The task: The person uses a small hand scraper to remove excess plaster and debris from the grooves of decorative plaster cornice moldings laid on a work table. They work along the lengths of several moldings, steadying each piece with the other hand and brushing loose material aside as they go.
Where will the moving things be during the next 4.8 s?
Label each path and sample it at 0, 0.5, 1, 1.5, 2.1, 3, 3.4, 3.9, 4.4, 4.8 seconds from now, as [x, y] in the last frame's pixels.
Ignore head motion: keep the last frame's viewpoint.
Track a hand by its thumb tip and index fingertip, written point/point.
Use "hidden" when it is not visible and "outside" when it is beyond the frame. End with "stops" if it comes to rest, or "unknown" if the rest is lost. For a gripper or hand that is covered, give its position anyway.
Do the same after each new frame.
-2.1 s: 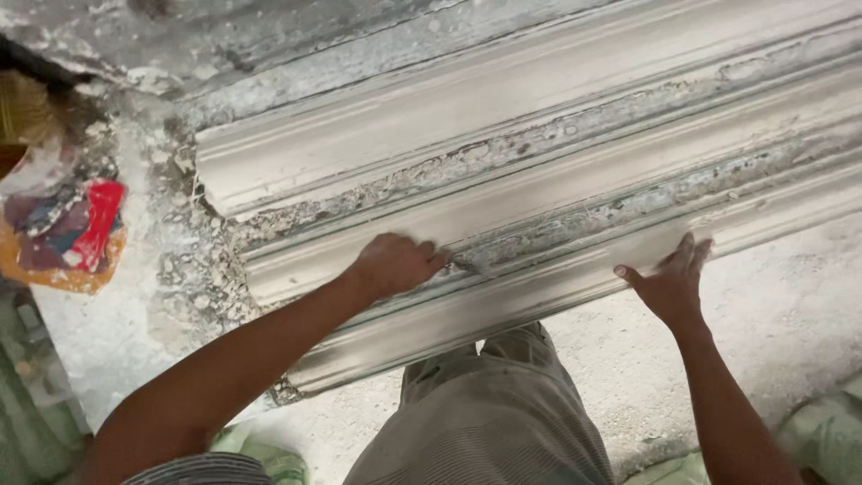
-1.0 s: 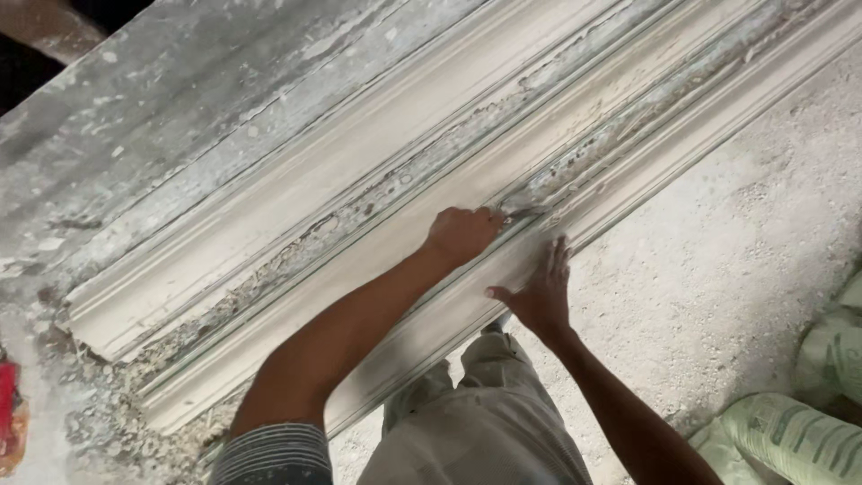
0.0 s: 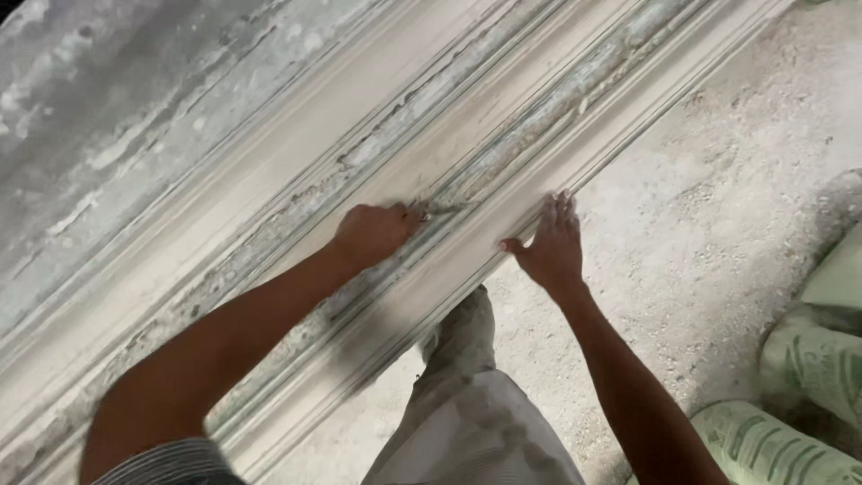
small metal hand scraper: [442, 209] [431, 221] [449, 212] [526, 141] [609, 65] [633, 35] [651, 27] outside outside outside
left hand: [403, 230]/[415, 211] [391, 237]/[410, 214] [398, 239]/[421, 213] [484, 168]/[497, 147] [579, 86]/[583, 76] [602, 50]/[602, 43] [626, 35]/[623, 32] [656, 11]/outside outside outside
right hand: [496, 243]/[555, 193] [607, 168]/[632, 136] [632, 134]/[684, 94] [637, 129]/[684, 84] [657, 127]/[683, 89] outside outside outside [771, 2]/outside [758, 13]/outside

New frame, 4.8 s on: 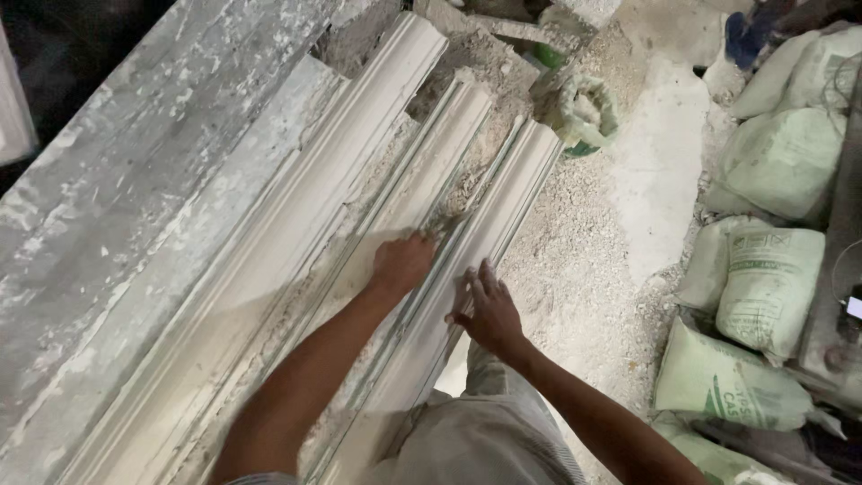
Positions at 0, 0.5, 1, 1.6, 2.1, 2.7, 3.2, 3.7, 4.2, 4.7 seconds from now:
small metal hand scraper: [443, 228] [490, 152] [463, 199] outside outside outside outside outside outside outside
left hand: [421, 253]/[427, 235] [463, 178]/[466, 160] [473, 211]/[458, 193] outside outside outside outside outside outside outside
right hand: [447, 322]/[472, 270] [529, 203]/[556, 161] [520, 182]/[536, 134] [364, 377]/[377, 360] outside outside outside outside outside outside

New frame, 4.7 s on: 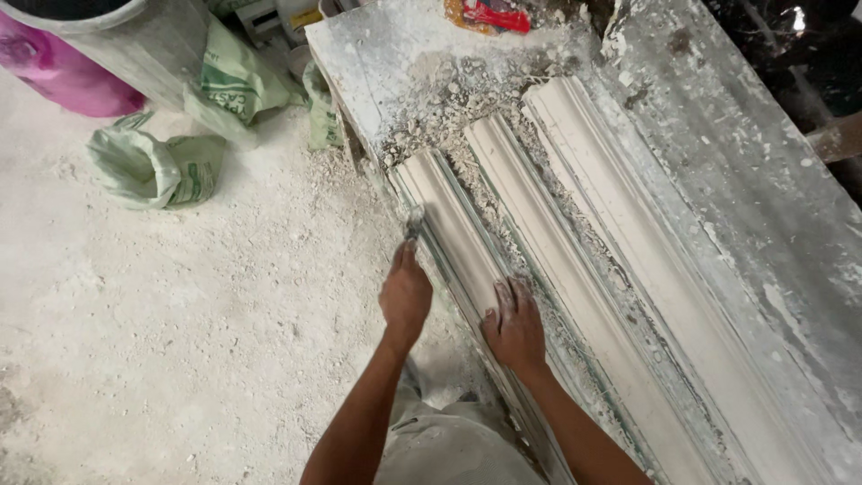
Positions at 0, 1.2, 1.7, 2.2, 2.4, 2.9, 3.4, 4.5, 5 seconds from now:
small metal hand scraper: [414, 225] [423, 281] [431, 293] [428, 339] [393, 291] [380, 337] [441, 377] [478, 366] [518, 443]
left hand: [407, 251]/[402, 231] [384, 275]/[393, 276] [395, 287]/[402, 290] [391, 331]/[398, 335] [358, 296]/[370, 295] [370, 352]/[365, 327] [413, 391]/[422, 370] [447, 363]/[457, 366] [482, 430]/[493, 434]
right hand: [492, 311]/[501, 283] [507, 336]/[525, 323] [482, 443]/[507, 442] [449, 389]/[462, 383] [418, 336]/[422, 338] [415, 339]/[427, 346] [496, 425]/[490, 421] outside/[498, 478] outside/[502, 482]

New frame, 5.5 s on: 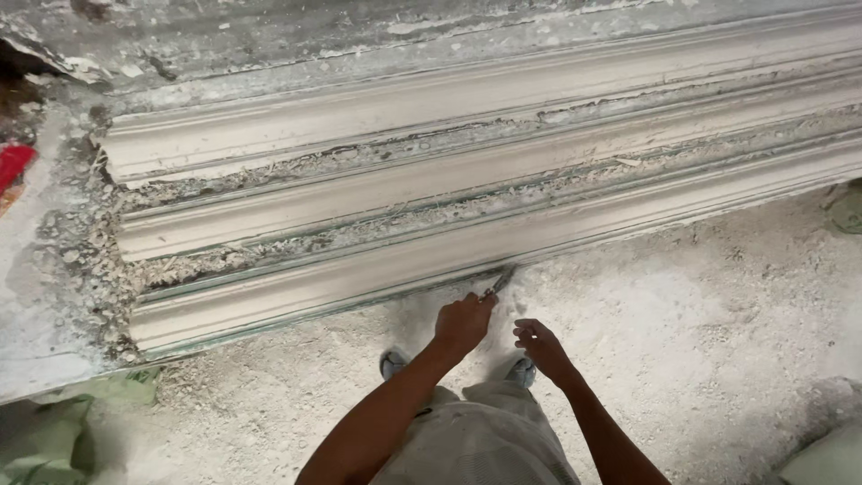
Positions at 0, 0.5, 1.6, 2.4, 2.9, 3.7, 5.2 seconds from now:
small metal hand scraper: [500, 283] [488, 280] [540, 279] [630, 239] [675, 238] [677, 240] [808, 205]
left hand: [486, 308]/[492, 300] [469, 314]/[474, 304] [529, 310]/[535, 297] [616, 266]/[619, 254] [663, 264]/[666, 251] [671, 271]/[673, 258] [789, 240]/[799, 219]
right hand: [518, 326]/[511, 320] [586, 311]/[577, 306] [627, 311]/[619, 305] [697, 279]/[684, 271] [706, 275]/[694, 271] [738, 251]/[727, 243] [851, 238]/[828, 237]

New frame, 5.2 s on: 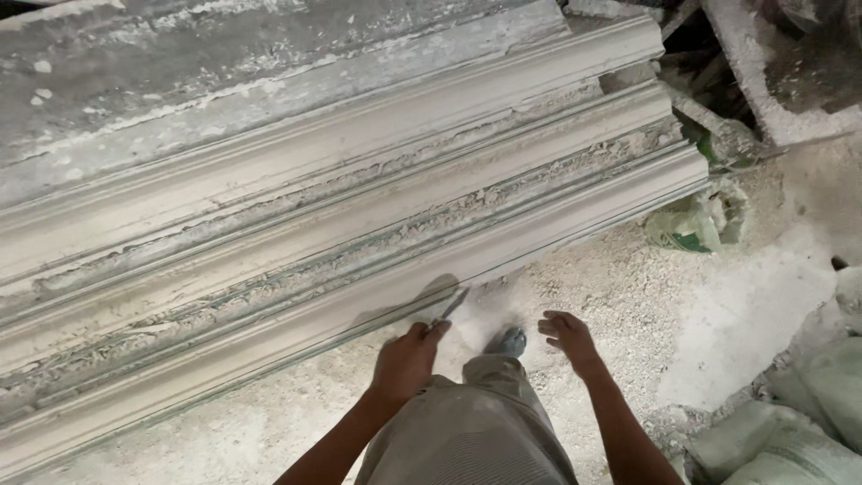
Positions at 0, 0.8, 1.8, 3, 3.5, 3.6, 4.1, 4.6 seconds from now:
small metal hand scraper: [451, 306] [469, 355] [449, 302] [454, 329] [420, 408] [422, 400] [421, 313] [432, 287]
left hand: [424, 355]/[440, 325] [479, 379]/[468, 358] [415, 337]/[430, 317] [458, 349]/[449, 341] [450, 420]/[425, 419] [447, 412]/[425, 413] [424, 356]/[416, 332] [417, 326]/[418, 311]
right hand: [552, 313]/[541, 308] [675, 167]/[669, 159] [621, 234]/[615, 237] [485, 297]/[496, 302] [433, 335]/[430, 330] [436, 323]/[438, 317] [533, 257]/[529, 264] [630, 238]/[620, 239]

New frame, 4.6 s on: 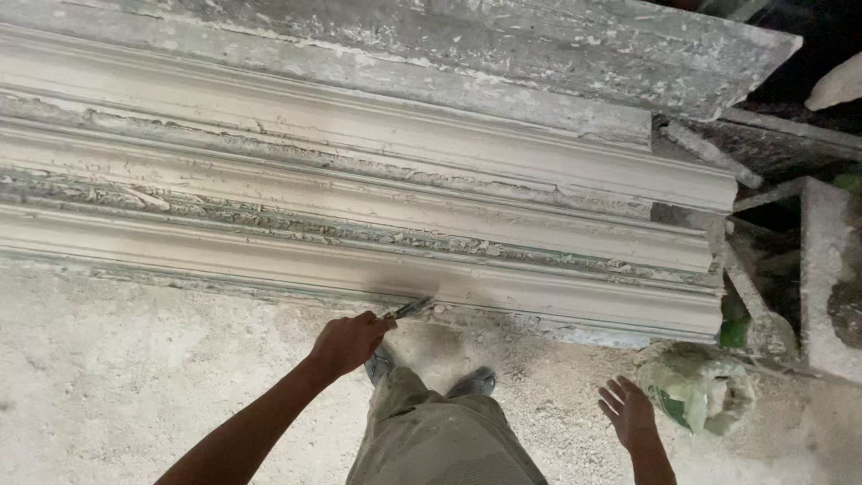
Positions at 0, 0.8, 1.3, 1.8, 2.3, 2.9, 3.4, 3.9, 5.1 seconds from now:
small metal hand scraper: [411, 309] [507, 320] [513, 322] [502, 323] [502, 337] [546, 342] [646, 366] [670, 370] [529, 324]
left hand: [377, 335]/[386, 322] [478, 344]/[489, 334] [483, 334]/[498, 329] [467, 333]/[480, 330] [471, 358]/[477, 348] [510, 367]/[522, 354] [615, 391]/[622, 380] [641, 392]/[650, 381] [499, 321]/[513, 314]
right hand: [623, 373]/[614, 369] [605, 394]/[598, 385] [679, 322]/[668, 312] [675, 324]/[664, 322] [662, 339]/[651, 339] [653, 337]/[642, 340] [700, 357]/[690, 349] [718, 364]/[690, 351] [641, 351]/[640, 342]

